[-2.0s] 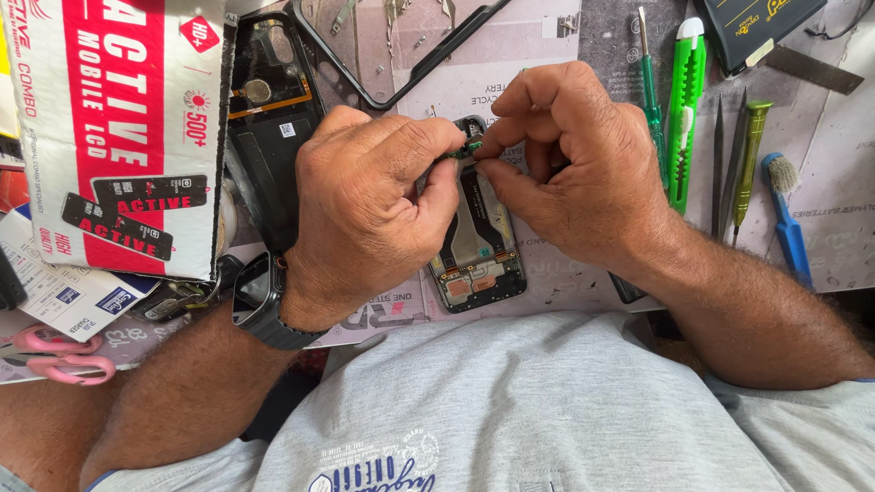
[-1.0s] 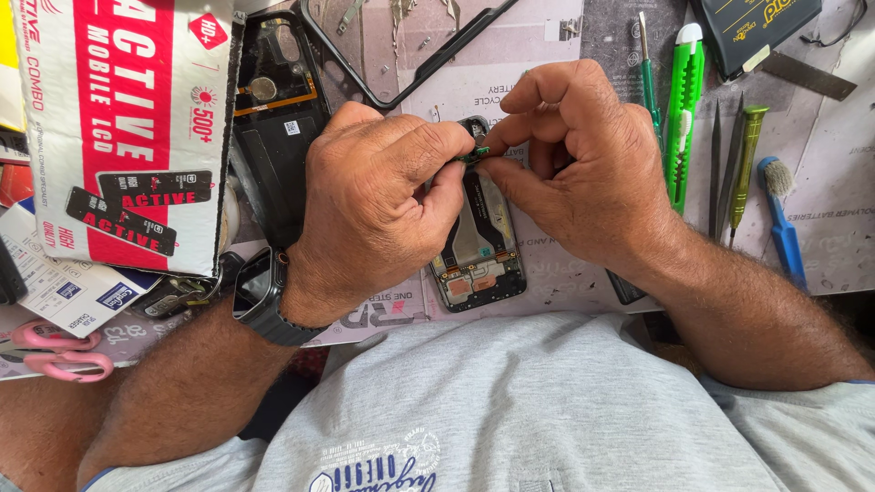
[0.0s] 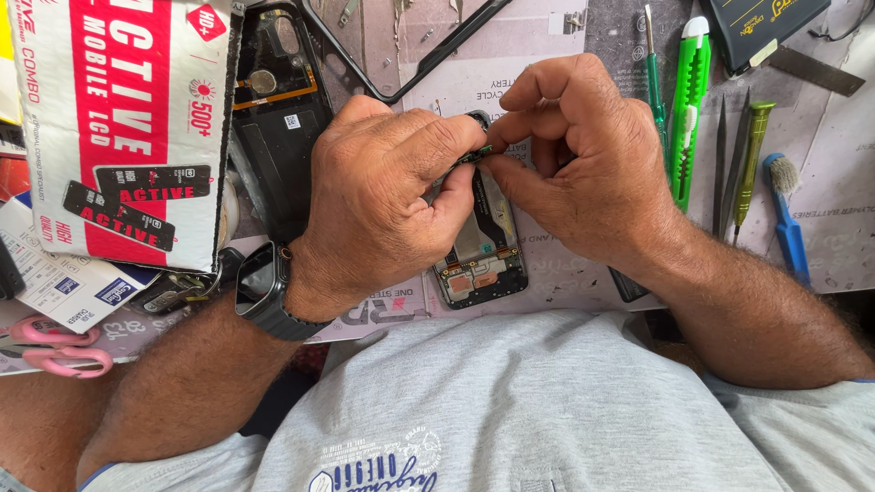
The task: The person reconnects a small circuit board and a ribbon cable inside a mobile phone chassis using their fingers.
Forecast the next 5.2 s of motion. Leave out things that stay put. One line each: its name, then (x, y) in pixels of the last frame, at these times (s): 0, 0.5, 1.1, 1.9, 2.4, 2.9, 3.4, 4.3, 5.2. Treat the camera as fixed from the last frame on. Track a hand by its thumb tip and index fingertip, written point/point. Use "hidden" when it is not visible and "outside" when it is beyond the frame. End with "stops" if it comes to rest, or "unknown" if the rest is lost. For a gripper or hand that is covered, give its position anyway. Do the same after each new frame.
left hand: (470, 165)/(479, 147) (468, 163)/(478, 142) (471, 169)/(483, 140) (469, 164)/(481, 142) (471, 167)/(479, 136) (468, 164)/(479, 136) (466, 160)/(477, 137) (464, 162)/(484, 132) (467, 166)/(481, 126)
right hand: (490, 160)/(520, 98) (493, 159)/(518, 91) (495, 161)/(522, 91) (493, 160)/(517, 90) (491, 159)/(517, 91) (493, 161)/(510, 94) (491, 162)/(511, 97) (490, 161)/(516, 99) (489, 166)/(506, 114)

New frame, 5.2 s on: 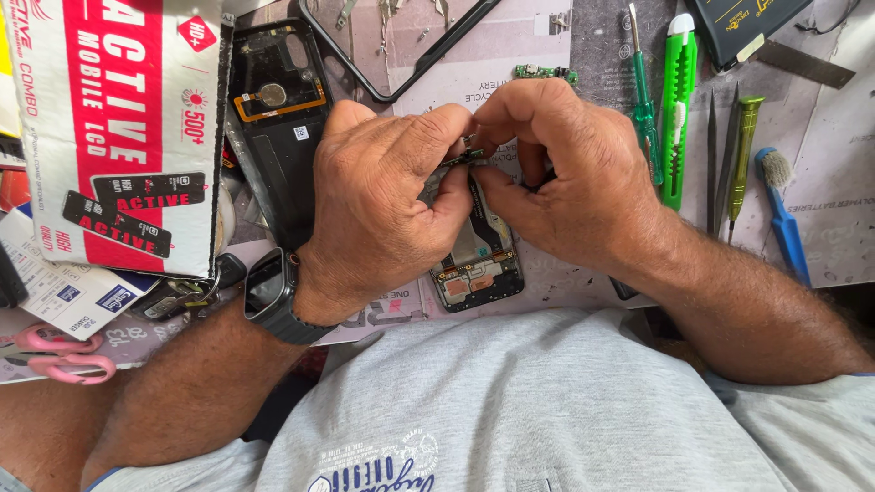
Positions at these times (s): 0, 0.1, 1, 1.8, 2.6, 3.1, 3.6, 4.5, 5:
small green circuit board: (459, 159) (456, 159) (463, 137) (472, 161) (473, 161) (483, 153) (480, 150) (468, 126) (462, 131)
left hand: (460, 164)/(472, 123) (459, 162)/(468, 124) (454, 150)/(464, 126) (478, 180)/(488, 139) (478, 174)/(486, 135) (472, 173)/(475, 141) (467, 165)/(469, 143) (450, 141)/(445, 113) (446, 142)/(445, 119)
right hand: (483, 163)/(497, 111) (483, 167)/(498, 112) (488, 167)/(508, 107) (512, 154)/(526, 93) (518, 150)/(524, 96) (525, 154)/(536, 98) (519, 157)/(511, 121) (500, 169)/(509, 134) (487, 181)/(484, 165)

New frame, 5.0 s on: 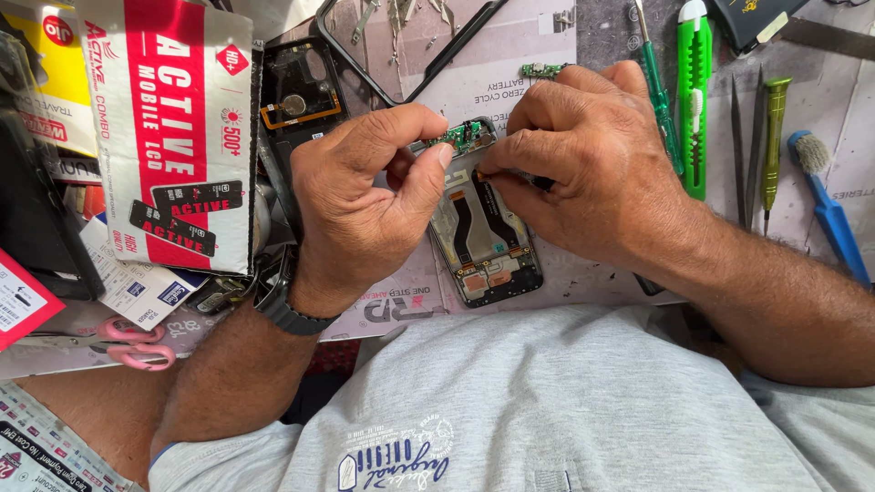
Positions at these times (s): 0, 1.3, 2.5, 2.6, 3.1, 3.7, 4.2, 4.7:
small green circuit board: (458, 137) (450, 157) (467, 142) (468, 143) (467, 145) (471, 153) stops
left hand: (445, 148)/(440, 127) (459, 159)/(455, 156) (459, 150)/(461, 129) (459, 151)/(461, 127) (460, 155)/(462, 132) (462, 162)/(464, 138) (461, 165)/(463, 145) (461, 168)/(463, 148)
right hand: (494, 183)/(489, 168) (486, 179)/(492, 167) (490, 164)/(506, 117) stops

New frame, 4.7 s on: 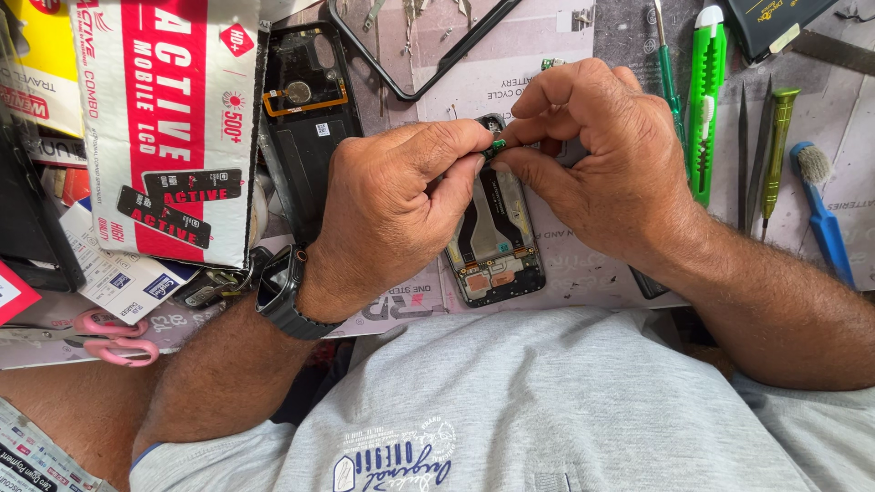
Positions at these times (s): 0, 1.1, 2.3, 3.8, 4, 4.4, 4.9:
left hand: (483, 157)/(489, 136) (477, 163)/(484, 141) (479, 164)/(484, 144) (478, 163)/(485, 144) (480, 160)/(483, 143) (473, 150)/(469, 121) (468, 142)/(467, 114)

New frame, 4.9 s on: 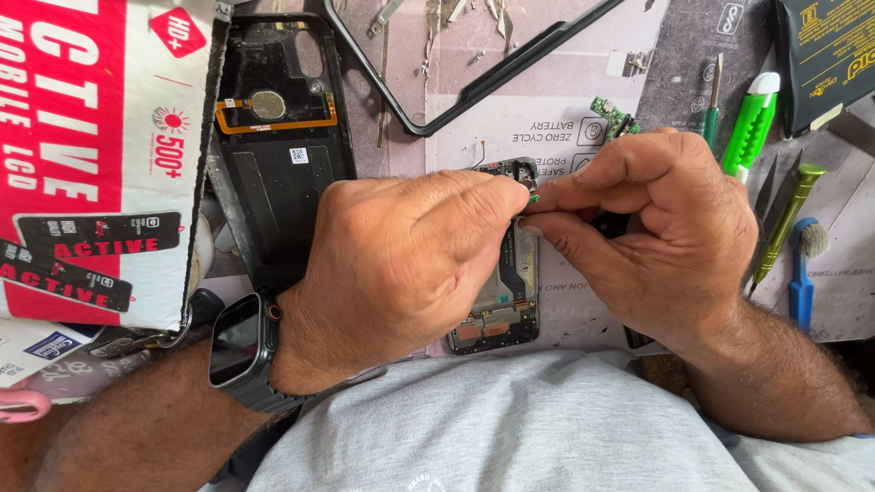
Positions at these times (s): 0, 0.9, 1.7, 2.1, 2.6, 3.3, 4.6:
left hand: (506, 214)/(520, 191) (511, 218)/(518, 193) (513, 216)/(527, 194) (518, 219)/(528, 201) (513, 216)/(528, 200) (511, 215)/(526, 193) (502, 213)/(539, 193)
right hand: (534, 211)/(600, 169) (531, 208)/(603, 169) (531, 206)/(605, 167) (528, 208)/(602, 168) (530, 215)/(605, 162) (529, 210)/(591, 146) (527, 208)/(586, 154)

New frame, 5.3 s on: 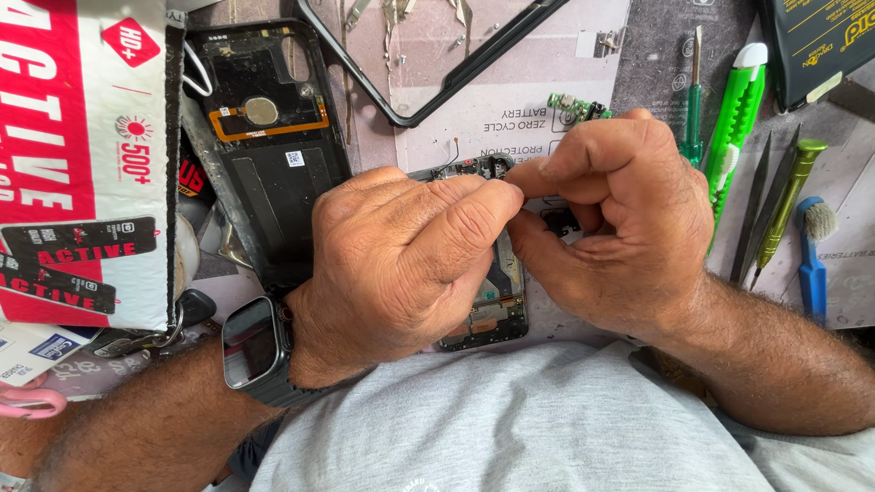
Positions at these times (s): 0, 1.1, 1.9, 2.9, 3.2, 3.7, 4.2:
left hand: (486, 212)/(510, 188) (482, 206)/(513, 181) (468, 196)/(497, 188) (498, 201)/(501, 195) (495, 197)/(515, 184) (500, 194)/(518, 170) (492, 208)/(519, 173)
right hand: (510, 196)/(562, 164) (505, 194)/(556, 152) (575, 147)/(631, 142) (510, 210)/(529, 199) (515, 201)/(537, 191) (510, 203)/(532, 191) (507, 205)/(530, 191)

